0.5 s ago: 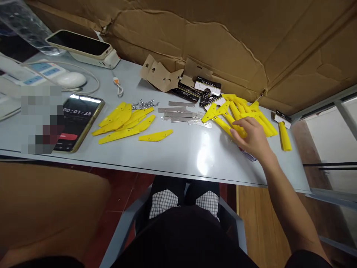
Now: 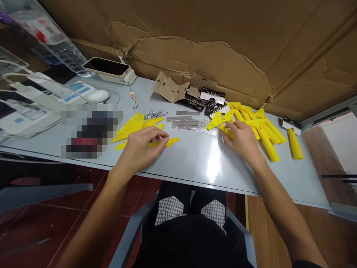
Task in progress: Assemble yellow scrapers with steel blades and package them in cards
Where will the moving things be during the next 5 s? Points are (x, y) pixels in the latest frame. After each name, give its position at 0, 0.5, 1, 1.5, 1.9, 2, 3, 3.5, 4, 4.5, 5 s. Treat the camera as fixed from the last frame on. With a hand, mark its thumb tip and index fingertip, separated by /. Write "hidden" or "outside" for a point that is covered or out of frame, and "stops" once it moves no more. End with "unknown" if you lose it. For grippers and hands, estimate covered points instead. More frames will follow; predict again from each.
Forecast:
yellow T-shaped scraper handle: (224, 130) (226, 129) (217, 157) (210, 164) (218, 160) (219, 160) (218, 160) (218, 160) (218, 160) (224, 156) (206, 151)
steel scraper blade: hidden hidden hidden hidden hidden hidden (208, 131) (208, 130) (217, 131) (216, 134) (230, 126)
left hand: (169, 138)/(170, 140) (175, 142)/(177, 143) (201, 142)/(194, 124) (213, 152)/(207, 143) (192, 144)/(192, 137) (183, 140)/(185, 137) (194, 146)/(195, 145) (194, 147)/(195, 146) (208, 141)/(202, 135) (213, 138)/(207, 133) (219, 132)/(217, 129)
right hand: (224, 133)/(224, 129) (227, 133)/(226, 129) (216, 149)/(212, 144) (204, 161)/(210, 152) (214, 156)/(216, 148) (214, 156)/(216, 149) (217, 128)/(216, 129) (216, 128)/(215, 130) (226, 133)/(224, 138) (225, 135)/(222, 139) (235, 127)/(232, 132)

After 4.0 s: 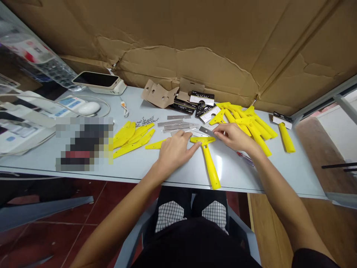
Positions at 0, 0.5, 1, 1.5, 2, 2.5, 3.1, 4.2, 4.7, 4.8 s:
yellow T-shaped scraper handle: (209, 160) (214, 155) (196, 153) (200, 155) (196, 157) (193, 156) (195, 159) (195, 162) (195, 160) (195, 159)
steel scraper blade: (207, 132) (206, 134) (218, 125) (207, 131) (203, 133) (202, 131) (203, 134) (202, 131) stops
yellow blade clamp plate: (159, 144) (159, 144) (159, 144) (159, 144) (159, 144) (159, 144) (159, 144) (159, 144) (159, 144) (167, 140)
left hand: (199, 143)/(193, 137) (203, 139)/(197, 135) (207, 133)/(206, 130) (208, 136)/(204, 131) (208, 132)/(202, 133) (204, 129)/(200, 131) (206, 133)/(202, 138) (206, 133)/(204, 137) unknown
right hand: (215, 132)/(214, 138) (214, 135)/(212, 139) (222, 126)/(221, 131) (213, 132)/(211, 136) (210, 134)/(208, 138) (207, 140)/(210, 144) (208, 142)/(212, 147) (196, 126)/(195, 127) (153, 146)/(151, 152) (149, 149)/(146, 154)

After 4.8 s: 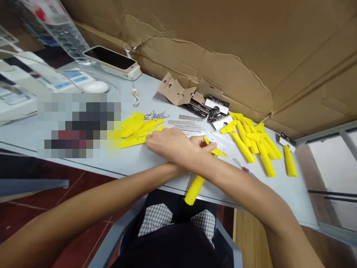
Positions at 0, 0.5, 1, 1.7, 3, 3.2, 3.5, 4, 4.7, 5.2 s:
yellow T-shaped scraper handle: (204, 169) (206, 167) (214, 161) (207, 162) (206, 160) (205, 160) (204, 161) (204, 158) (201, 157) (204, 157)
steel scraper blade: (217, 140) (217, 139) (219, 132) (217, 133) hidden hidden hidden (230, 141) (230, 134) (230, 128)
yellow blade clamp plate: (175, 142) (233, 128) (224, 134) (218, 136) (218, 138) (218, 137) (220, 137) (233, 138) (233, 141) (233, 143)
right hand: (156, 147)/(152, 153) (243, 127)/(249, 128) (237, 134)/(236, 138) (228, 139)/(229, 144) (233, 136)/(229, 142) (233, 136)/(227, 138) (225, 143)/(224, 141) (240, 143)/(240, 143) (221, 143)/(222, 145) (235, 134)/(229, 134)

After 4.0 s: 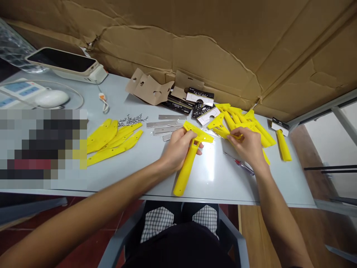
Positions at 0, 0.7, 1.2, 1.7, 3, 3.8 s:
yellow T-shaped scraper handle: (189, 160) (186, 159) (189, 158) (191, 162) (193, 167) (210, 169)
steel scraper blade: (219, 135) (217, 128) (216, 122) (205, 131) (205, 137) (210, 139)
yellow blade clamp plate: (222, 132) (222, 135) (221, 137) hidden hidden (239, 137)
left hand: (199, 135)/(197, 133) (196, 131)/(194, 130) (203, 132)/(202, 131) (209, 136)/(208, 134) (206, 134)/(202, 140) (198, 138)/(199, 144)
right hand: (230, 136)/(229, 136) (210, 139)/(212, 141) (222, 128)/(217, 128) (214, 134)/(210, 134) (212, 143)/(211, 140) (231, 135)/(229, 135)

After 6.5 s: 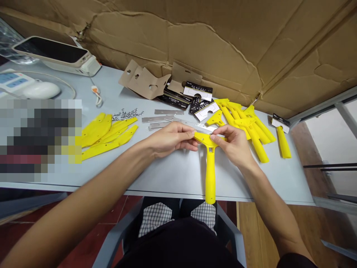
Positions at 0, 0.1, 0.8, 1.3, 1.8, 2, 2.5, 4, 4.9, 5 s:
yellow T-shaped scraper handle: (210, 167) (210, 167) (205, 167) (207, 164) (200, 161) (198, 162) (195, 168) (162, 180) (183, 161) (181, 161)
steel scraper blade: (208, 131) (208, 131) (206, 129) (209, 129) (208, 128) (207, 129) hidden (167, 140) (186, 127) (185, 126)
yellow blade clamp plate: (209, 139) (209, 138) (207, 138) (208, 135) (206, 133) (205, 134) hidden (166, 147) (187, 134) (185, 133)
left hand: (200, 135)/(202, 138) (199, 132)/(203, 137) (203, 137)/(200, 140) (209, 139)/(206, 141) (211, 139)/(209, 142) (209, 140)/(207, 143) (207, 138)/(205, 138) (170, 152)/(167, 157) (191, 137)/(188, 138) (190, 137)/(188, 137)
right hand: (210, 136)/(213, 135) (210, 136)/(213, 135) (210, 134)/(210, 133) (208, 143)/(212, 138) (205, 139)/(209, 138) (203, 141)/(207, 139) (184, 124)/(177, 126) (162, 112)/(157, 115) (195, 132)/(196, 127) (196, 135)/(194, 129)

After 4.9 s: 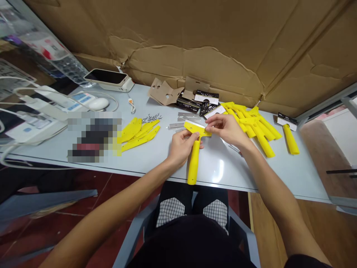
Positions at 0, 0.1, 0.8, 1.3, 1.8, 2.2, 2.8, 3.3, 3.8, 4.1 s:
yellow T-shaped scraper handle: (195, 153) (193, 153) (191, 155) (192, 155) (190, 156) (192, 156) (187, 158) (186, 158) (189, 156) (192, 154)
steel scraper blade: (197, 124) (196, 124) (198, 125) (199, 126) (199, 128) (202, 129) (199, 129) (196, 129) (202, 129) (206, 129)
yellow blade clamp plate: (197, 130) (196, 129) (197, 130) (198, 131) (198, 132) (201, 133) (194, 133) (195, 133) (200, 133) (205, 134)
small silver screw: (205, 130) (204, 131) (204, 134) (206, 135) (204, 136) (207, 137) (204, 137) (201, 137) (205, 137) hidden
small silver screw: hidden hidden hidden hidden hidden hidden hidden (158, 114) (207, 131) (209, 136)
left hand: (201, 133)/(199, 134) (201, 133)/(199, 134) (201, 134)/(200, 135) (202, 133)/(199, 137) (200, 134)/(199, 136) (201, 134)/(200, 137) (198, 135)/(197, 138) (197, 135)/(195, 138) (201, 135)/(197, 130) (207, 134)/(196, 125)
right hand: (205, 129)/(205, 124) (205, 131)/(203, 126) (203, 137)/(204, 127) (203, 137)/(205, 129) (205, 131)/(206, 129) (212, 123)/(212, 127) (162, 117)/(157, 117) (166, 114)/(164, 116) (216, 139)/(204, 134) (215, 139)/(207, 138)

